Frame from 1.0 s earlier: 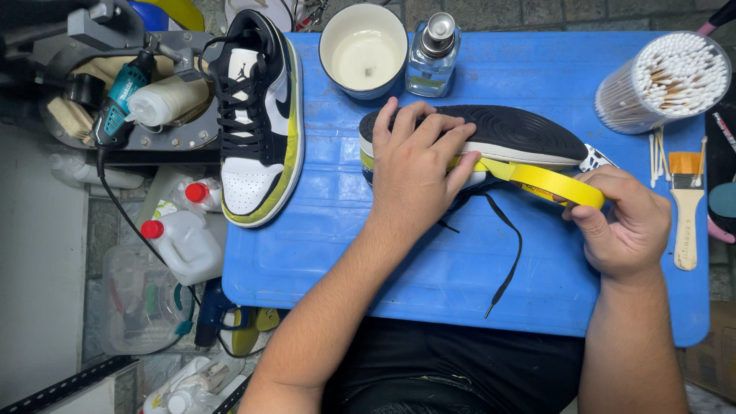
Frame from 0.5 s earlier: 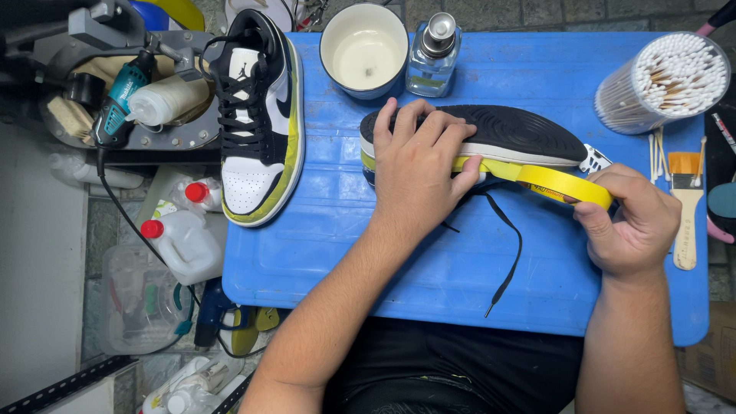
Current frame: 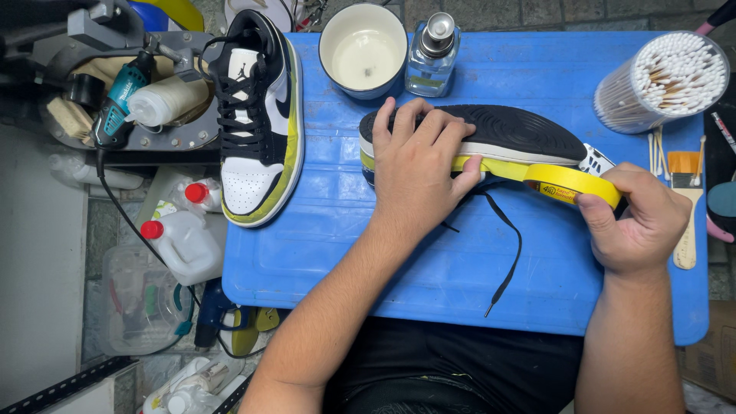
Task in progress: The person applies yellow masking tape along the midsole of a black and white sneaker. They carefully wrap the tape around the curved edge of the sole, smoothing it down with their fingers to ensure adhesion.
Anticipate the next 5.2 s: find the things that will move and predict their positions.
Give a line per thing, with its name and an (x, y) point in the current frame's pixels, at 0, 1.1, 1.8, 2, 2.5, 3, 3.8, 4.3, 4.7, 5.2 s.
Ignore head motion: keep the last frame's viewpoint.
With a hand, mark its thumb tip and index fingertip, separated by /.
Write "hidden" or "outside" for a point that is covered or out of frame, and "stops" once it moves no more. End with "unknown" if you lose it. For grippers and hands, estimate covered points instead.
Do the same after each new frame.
yellow masking tape roll: (572, 186) (578, 186) (581, 196) (584, 197) (591, 188) (592, 189) (578, 189) (573, 200) (560, 226) (546, 224)
left hand: (475, 159)/(465, 130) (504, 165)/(477, 127) (512, 158)/(488, 120) (510, 161)/(507, 122) (550, 171)/(552, 156) (552, 175)/(547, 165) (538, 180)/(534, 172) (540, 172)/(534, 168) (547, 173)/(554, 162) (522, 174)/(566, 144)
right hand: (578, 189)/(596, 190) (576, 188)/(601, 191) (561, 202)/(597, 203) (564, 201)/(596, 204) (574, 215)/(591, 209) (555, 206)/(573, 189) (537, 205)/(547, 181) (530, 217)/(541, 196) (535, 222)/(560, 208) (532, 170)/(533, 167)

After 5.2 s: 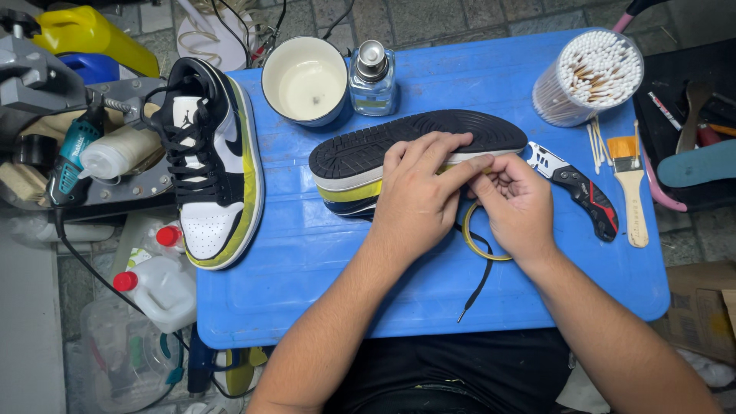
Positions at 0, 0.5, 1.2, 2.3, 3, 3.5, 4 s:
black and white sneaker: (414, 158) (411, 156) (409, 158) (409, 158) (389, 164) (390, 160) (368, 184)
yellow masking tape roll: (492, 230) (492, 230) (492, 230) (492, 230) (492, 230) (496, 216) (514, 134)
left hand: (457, 183)/(489, 152) (434, 172)/(454, 135) (455, 168)/(456, 144) (425, 173)/(452, 139) (352, 200)/(338, 141) (341, 224)/(336, 139) (313, 216)/(311, 182)
right hand: (473, 176)/(474, 173) (465, 168)/(473, 176) (466, 165)/(470, 169) (478, 160)/(482, 168) (468, 182)/(471, 157) (490, 255)/(495, 240) (511, 173)/(513, 159)

